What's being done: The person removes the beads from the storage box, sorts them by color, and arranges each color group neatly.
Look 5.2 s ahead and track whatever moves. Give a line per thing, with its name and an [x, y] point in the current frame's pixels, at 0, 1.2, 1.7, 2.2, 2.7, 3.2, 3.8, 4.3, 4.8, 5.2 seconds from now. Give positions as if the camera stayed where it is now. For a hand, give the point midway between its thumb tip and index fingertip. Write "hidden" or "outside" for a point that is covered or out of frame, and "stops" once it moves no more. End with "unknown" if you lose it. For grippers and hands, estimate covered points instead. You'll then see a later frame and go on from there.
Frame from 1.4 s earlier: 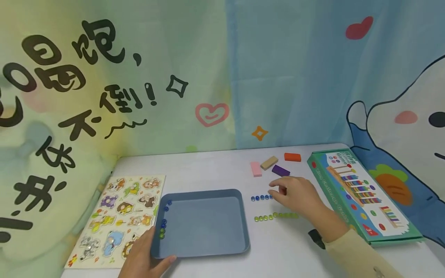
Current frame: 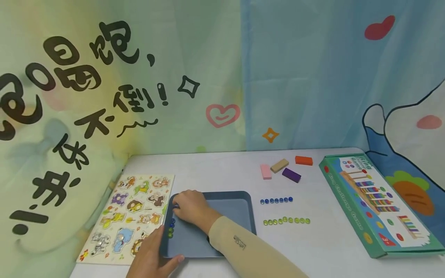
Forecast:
blue glass bead: [175, 207] [192, 191] [241, 179] [279, 183] [295, 194] [296, 198] stops
right hand: [180, 206] [199, 191] [246, 180] [283, 184] [298, 195] [297, 198] [299, 196] [286, 185] [227, 186] [196, 194]

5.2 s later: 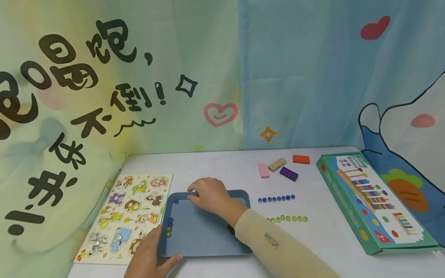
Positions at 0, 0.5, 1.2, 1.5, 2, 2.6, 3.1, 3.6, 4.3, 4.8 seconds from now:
blue glass bead: [176, 201] [177, 201] [175, 203] [175, 203] [185, 192] [237, 174] [281, 182] [298, 191] [298, 195] [298, 196]
right hand: [194, 193] [184, 201] [181, 207] [182, 206] [190, 192] [241, 176] [285, 182] [300, 192] [300, 196] [301, 189]

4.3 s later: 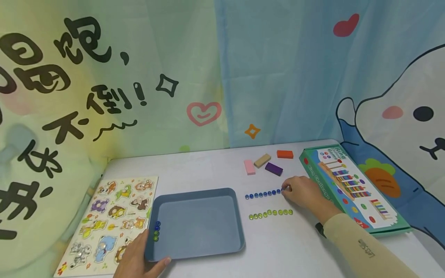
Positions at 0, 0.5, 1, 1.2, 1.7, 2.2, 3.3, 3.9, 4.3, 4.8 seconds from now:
blue glass bead: [158, 223] [158, 223] [158, 223] [158, 223] [158, 223] [158, 221] [161, 211] [195, 185] [229, 174] [272, 172]
right hand: [286, 190] [286, 183] [253, 183] [232, 184] [186, 200] [166, 215] [169, 211] [201, 186] [234, 175] [276, 174]

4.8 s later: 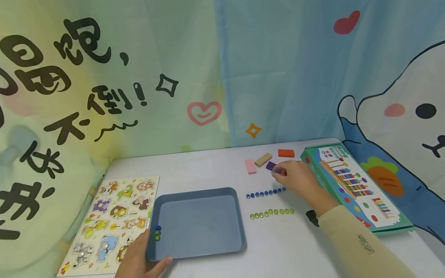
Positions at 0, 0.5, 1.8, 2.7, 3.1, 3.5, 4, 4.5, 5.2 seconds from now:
blue glass bead: [273, 171] [288, 182] [288, 188] stops
blue glass bead: [158, 228] [158, 228] [158, 228] [158, 228] [158, 228] [159, 226] [159, 226] [162, 213] [227, 172]
right hand: [276, 173] [291, 183] [288, 171] [198, 189] [176, 207] [166, 221] [168, 224] [171, 212] [233, 173]

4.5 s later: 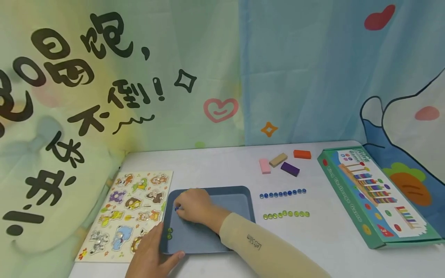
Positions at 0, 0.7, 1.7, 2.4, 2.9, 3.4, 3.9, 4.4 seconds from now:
blue glass bead: [176, 208] [242, 171] [307, 182] [309, 190] stops
green glass bead: [170, 230] [170, 230] [170, 230] [170, 230] [170, 230] [170, 230] [170, 230] [185, 198]
right hand: [184, 208] [247, 172] [310, 183] [311, 191] [310, 186] [275, 178] [221, 182] [191, 192]

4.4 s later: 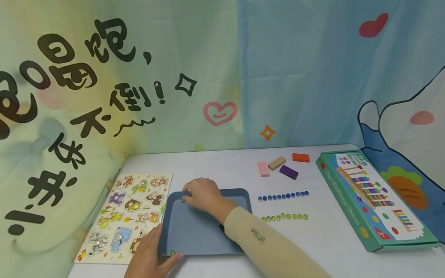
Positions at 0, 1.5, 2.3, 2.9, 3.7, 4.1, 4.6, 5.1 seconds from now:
green glass bead: [184, 198] [193, 191] [258, 179] [302, 200] [311, 217] stops
right hand: [190, 193] [198, 192] [262, 180] [304, 202] [313, 217] [313, 214] [297, 193] [227, 192]

